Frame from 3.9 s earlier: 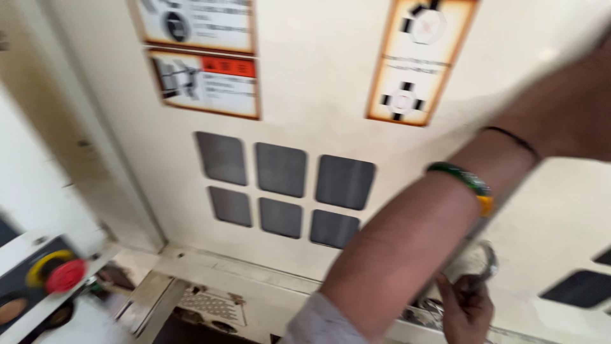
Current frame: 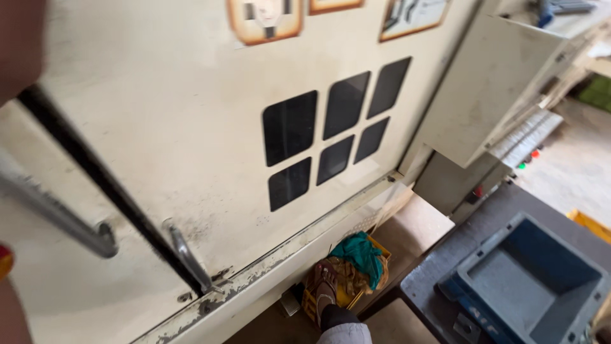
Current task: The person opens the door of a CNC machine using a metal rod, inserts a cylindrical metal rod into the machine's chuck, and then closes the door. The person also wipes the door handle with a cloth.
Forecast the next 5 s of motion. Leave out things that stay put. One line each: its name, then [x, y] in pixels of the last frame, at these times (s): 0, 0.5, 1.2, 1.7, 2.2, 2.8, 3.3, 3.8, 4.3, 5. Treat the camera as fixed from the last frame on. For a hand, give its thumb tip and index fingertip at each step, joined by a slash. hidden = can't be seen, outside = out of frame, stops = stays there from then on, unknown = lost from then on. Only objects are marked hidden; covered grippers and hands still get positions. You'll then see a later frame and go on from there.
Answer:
cylindrical steel rod: hidden hidden [528, 258] [297, 302] outside [51, 172] [19, 149] stops
cylindrical steel rod: hidden hidden [523, 267] [297, 325] [216, 264] [60, 148] [41, 127] [40, 117] stops

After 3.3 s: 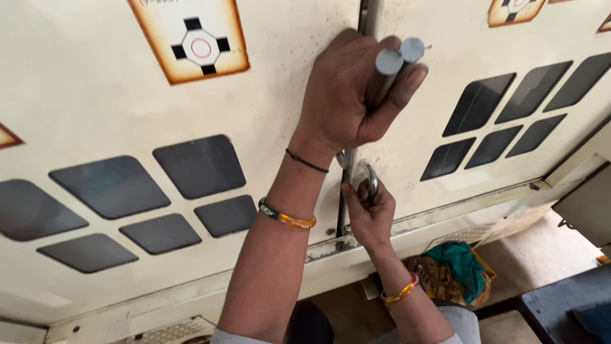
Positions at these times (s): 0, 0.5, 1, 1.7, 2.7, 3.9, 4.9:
right hand: [347, 186]/[361, 200] [346, 190]/[363, 205] [346, 198]/[361, 210] stops

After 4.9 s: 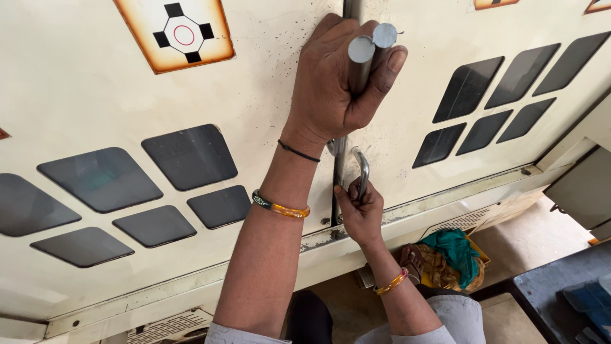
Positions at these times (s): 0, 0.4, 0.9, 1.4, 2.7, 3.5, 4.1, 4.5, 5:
cylindrical steel rod: [358, 73] [354, 74] [355, 72] [353, 73] [353, 74] [348, 75] stops
cylindrical steel rod: [378, 55] [374, 56] [374, 55] [372, 55] [373, 56] [368, 56] stops
left hand: [403, 58]/[381, 70] [401, 58]/[374, 74] [402, 58]/[378, 72] [401, 58]/[376, 72] [403, 58]/[373, 73] [401, 56]/[371, 72] stops

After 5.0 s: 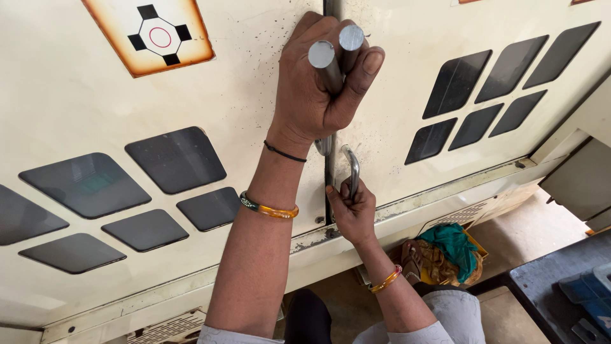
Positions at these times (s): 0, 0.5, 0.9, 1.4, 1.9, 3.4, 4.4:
left hand: [382, 53]/[352, 73] [381, 52]/[356, 70] [382, 55]/[356, 71] [380, 56]/[356, 70] [378, 55]/[360, 62] [385, 56]/[360, 70] [386, 56]/[357, 75]

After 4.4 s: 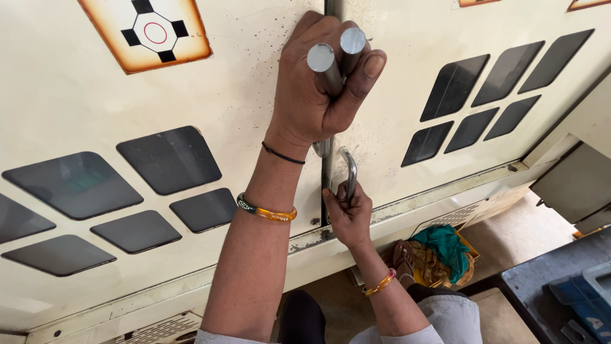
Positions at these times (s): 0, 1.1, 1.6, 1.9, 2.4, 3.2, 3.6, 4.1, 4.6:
cylindrical steel rod: [328, 76] [331, 77] [333, 78] [336, 77] [341, 76] [332, 78] [327, 79] stops
cylindrical steel rod: [349, 58] [351, 59] [353, 60] [356, 60] [362, 58] [353, 61] [348, 60] stops
left hand: [385, 56]/[355, 76] [386, 59]/[353, 78] [385, 61]/[356, 76] [389, 61]/[360, 73] [395, 59]/[367, 70] [386, 61]/[357, 75] [381, 61]/[353, 77] stops

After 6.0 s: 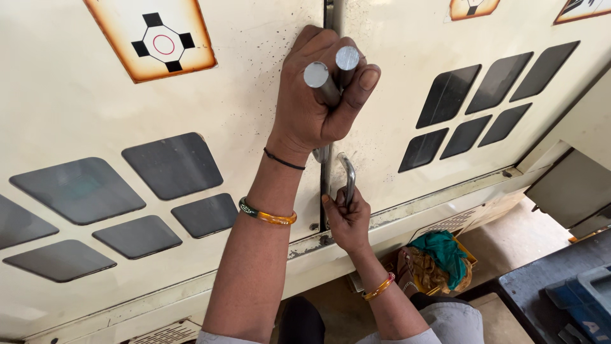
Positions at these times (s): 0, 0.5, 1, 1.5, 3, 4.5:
cream sliding machine door with six windows: [109, 133] [109, 133] [109, 133] [109, 133] [109, 133] outside
cylindrical steel rod: [325, 90] [326, 90] [318, 113] [327, 146] [327, 210] outside
cylindrical steel rod: [345, 74] [346, 72] [334, 98] [341, 145] [330, 270] [240, 211]
left hand: [380, 70]/[352, 87] [384, 70]/[356, 86] [365, 84]/[350, 97] [353, 153]/[356, 168] [350, 217]/[333, 221] [1, 194]/[45, 196]
right hand: [327, 197]/[340, 205] [328, 197]/[341, 206] [328, 194]/[340, 202] [372, 170]/[359, 157] [340, 256]/[319, 230] [243, 206]/[248, 180]

